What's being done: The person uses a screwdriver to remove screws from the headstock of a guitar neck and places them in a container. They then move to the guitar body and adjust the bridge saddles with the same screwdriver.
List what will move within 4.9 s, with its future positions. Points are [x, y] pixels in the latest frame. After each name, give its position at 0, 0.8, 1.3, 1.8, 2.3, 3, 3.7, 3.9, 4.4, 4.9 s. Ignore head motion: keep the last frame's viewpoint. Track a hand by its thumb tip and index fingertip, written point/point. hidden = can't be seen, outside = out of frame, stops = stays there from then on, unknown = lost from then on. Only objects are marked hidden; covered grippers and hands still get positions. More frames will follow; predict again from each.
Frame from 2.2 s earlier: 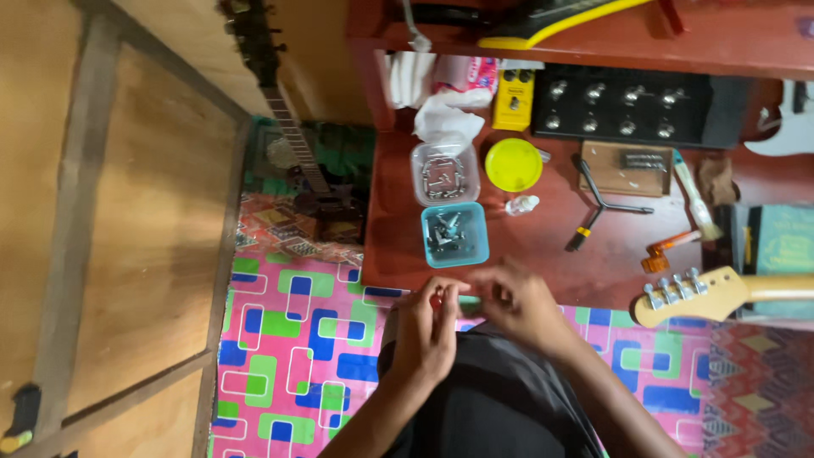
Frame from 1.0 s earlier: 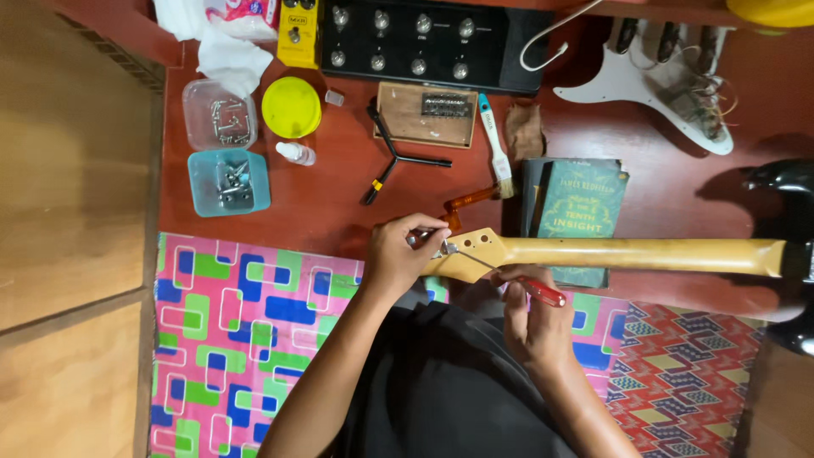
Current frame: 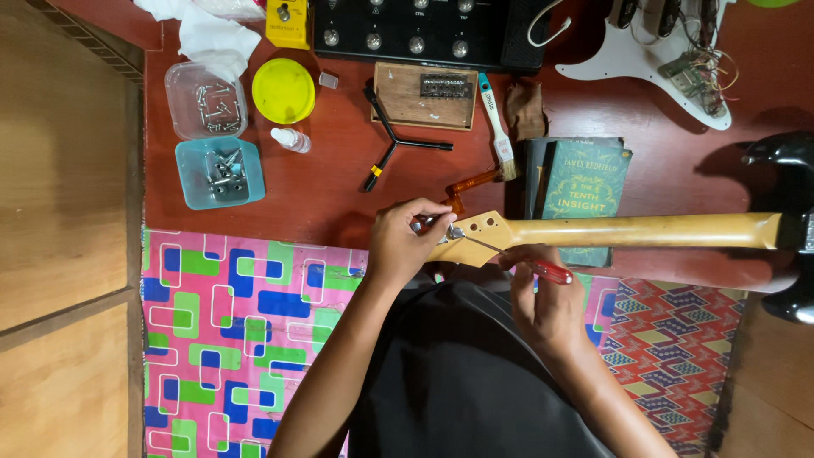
red-handled screwdriver: [527, 261] [504, 262] [488, 237] [491, 239] [501, 229] [504, 229] [496, 247] [501, 236] [489, 242] [512, 224]
left hand: [451, 217]/[451, 208] [506, 266]/[530, 249] [525, 256]/[526, 215] [513, 245]/[523, 228] [516, 245]/[508, 226] [538, 241]/[539, 223] [524, 261]/[506, 240] [525, 254]/[528, 233] [514, 250]/[494, 235] [459, 243]/[462, 243]
right hand: [524, 264]/[511, 258] [499, 263]/[499, 252] [486, 251]/[498, 224] [486, 253]/[497, 224] [483, 253]/[497, 227] [488, 243]/[501, 220] [482, 255]/[488, 233] [493, 246]/[505, 200] [489, 253]/[488, 234] [508, 228]/[506, 203]

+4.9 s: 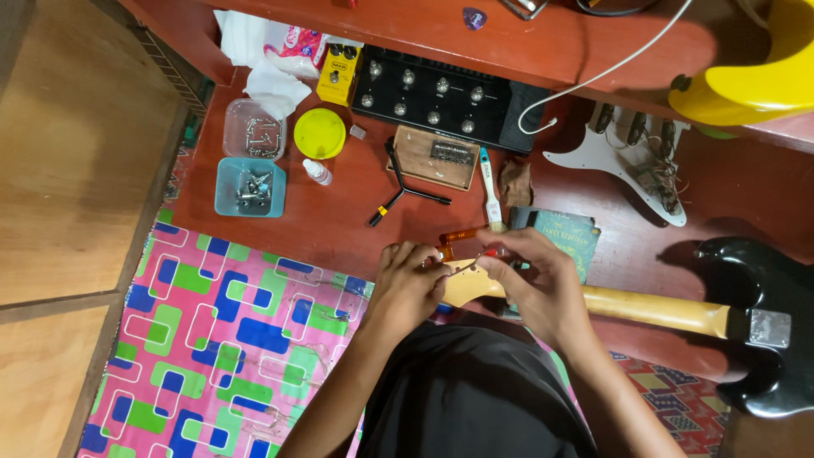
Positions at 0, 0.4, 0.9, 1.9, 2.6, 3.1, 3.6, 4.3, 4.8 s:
red-handled screwdriver: [485, 257] [490, 252] [489, 261] [412, 245] [351, 263] [468, 302] [460, 289] [492, 296] [291, 263]
chrome tuning machine: hidden hidden hidden hidden [438, 268] [438, 268] [443, 266] [451, 273] [265, 250]
left hand: [441, 277]/[444, 277] [444, 277]/[443, 283] [442, 276]/[442, 282] [236, 193]/[236, 188] [256, 185]/[252, 188] [334, 235]/[341, 234] [440, 259]/[441, 253] [448, 259]/[455, 257] [258, 241]/[264, 242]
right hand: [481, 259]/[482, 239] [492, 261]/[486, 239] [489, 272]/[487, 246] [412, 248]/[410, 231] [342, 271]/[357, 250] [462, 306]/[464, 292] [442, 294]/[449, 273] [453, 295]/[466, 272] [261, 272]/[271, 247]

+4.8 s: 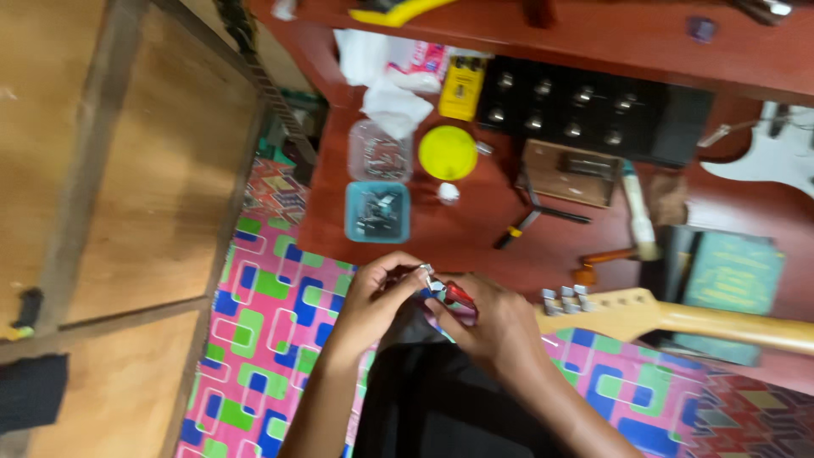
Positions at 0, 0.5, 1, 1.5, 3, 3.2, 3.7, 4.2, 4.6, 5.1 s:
red-handled screwdriver: [460, 296] [412, 234] [434, 250] [663, 361] [669, 333] [662, 337] [666, 332] [671, 319] stops
chrome tuning machine: [434, 284] [369, 216] hidden hidden hidden hidden hidden hidden hidden hidden
left hand: [425, 274]/[428, 273] [352, 228]/[351, 201] [350, 220]/[353, 198] [563, 309]/[572, 306] [589, 304]/[594, 296] [593, 301]/[592, 295] [594, 304]/[593, 298] [697, 333]/[715, 314] [704, 331]/[711, 313] [709, 332]/[698, 315]
right hand: [432, 307]/[435, 278] [406, 232]/[404, 239] [430, 235]/[417, 231] [680, 340]/[645, 355] [666, 314]/[657, 324] [665, 320]/[655, 330] [662, 312]/[654, 326] [653, 326]/[652, 321] [640, 322]/[661, 289] [658, 330]/[658, 312]

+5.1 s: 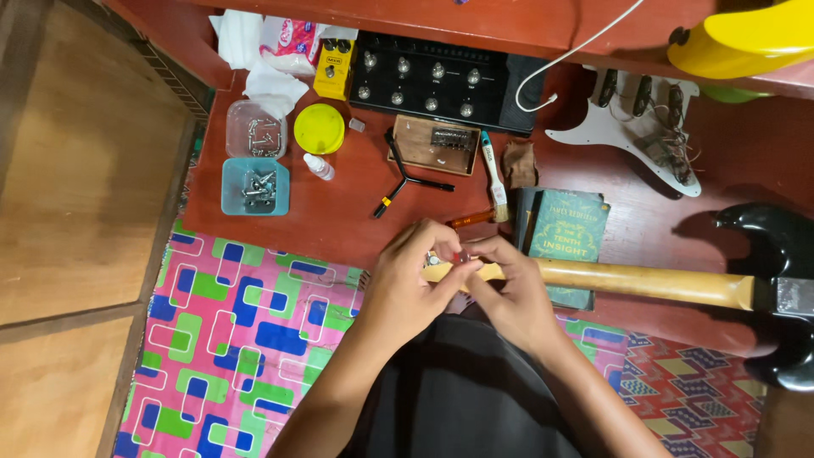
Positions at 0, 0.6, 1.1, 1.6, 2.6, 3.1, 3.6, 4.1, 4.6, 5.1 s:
red-handled screwdriver: [459, 257] [469, 261] [459, 258] [458, 252] [465, 245] [477, 252] [504, 255] [522, 254] [468, 259] [452, 237]
left hand: [474, 262]/[460, 247] [483, 271]/[485, 254] [474, 261]/[466, 246] [477, 259]/[459, 242] [438, 274]/[436, 270] [427, 275]/[434, 260] [431, 281]/[433, 266] [423, 265]/[434, 268] [397, 247]/[395, 244] [365, 254]/[365, 253]
right hand: [464, 273]/[460, 256] [468, 267]/[466, 240] [451, 264]/[456, 247] [449, 254]/[455, 245] [468, 254]/[468, 230] [488, 259]/[481, 243] [515, 265]/[511, 245] [542, 262]/[540, 244] [449, 262]/[449, 249] [426, 258]/[434, 256]

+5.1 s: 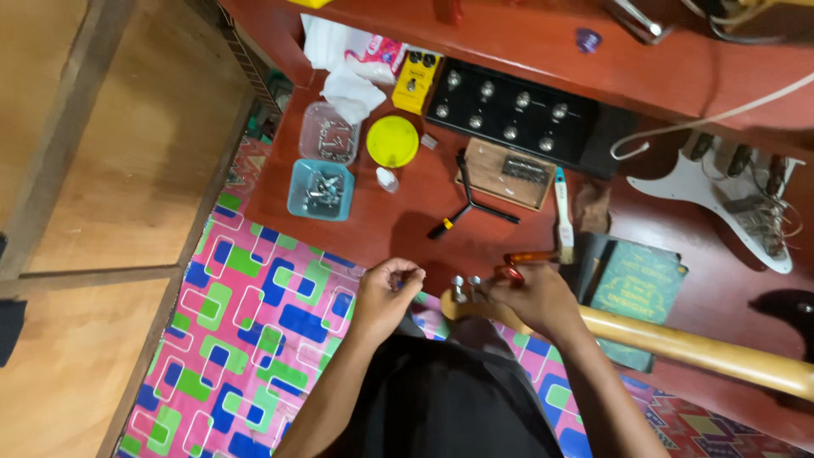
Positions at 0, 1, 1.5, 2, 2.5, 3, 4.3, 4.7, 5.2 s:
red-handled screwdriver: [513, 272] [345, 212] [339, 216] [347, 223] [363, 227] [460, 327] [534, 334] stops
chrome tuning machine: [490, 290] [322, 205] [315, 200] [325, 206] [328, 187] hidden hidden hidden hidden
left hand: [421, 275]/[421, 273] [309, 187]/[307, 184] [323, 185]/[319, 187] [327, 186]/[326, 186] [287, 189]/[290, 185] [386, 269]/[396, 258] [476, 304]/[471, 297] stops
right hand: [484, 289]/[490, 288] [326, 210]/[331, 209] [321, 206]/[326, 208] [328, 212]/[335, 211] [332, 202]/[336, 189] [469, 311]/[453, 323] [541, 318]/[524, 333] [535, 317]/[522, 331] [532, 316]/[520, 331]

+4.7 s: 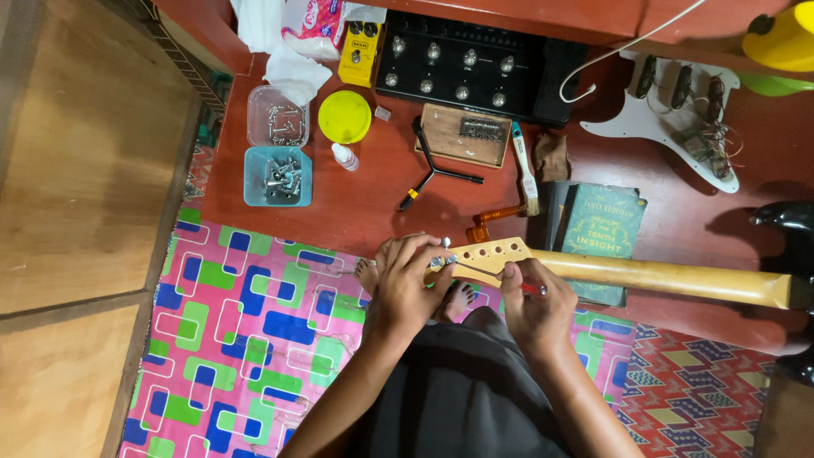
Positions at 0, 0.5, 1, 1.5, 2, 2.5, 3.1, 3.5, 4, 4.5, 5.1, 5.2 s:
red-handled screwdriver: [511, 281] [510, 281] [509, 273] [500, 267] [490, 261] [489, 267] [493, 263] [485, 262] [477, 262] [477, 253] [493, 260] [499, 259]
left hand: [452, 266]/[449, 257] [453, 267]/[450, 257] [452, 266]/[450, 258] [515, 285]/[530, 274] [496, 268]/[499, 262] [506, 275]/[495, 262] [508, 279]/[514, 259] [503, 269]/[510, 256] [499, 274]/[493, 255] [495, 266]/[494, 245] [447, 272]/[450, 265] [450, 272]/[451, 269]
right hand: [514, 264]/[503, 281] [511, 263]/[502, 281] [510, 259]/[503, 274] [493, 268]/[482, 254] [482, 265]/[491, 240] [477, 277]/[484, 257] [487, 269]/[495, 239] [482, 271]/[497, 247] [470, 270]/[480, 253] [468, 261]/[475, 247] [487, 259]/[496, 255] [491, 262]/[493, 249]

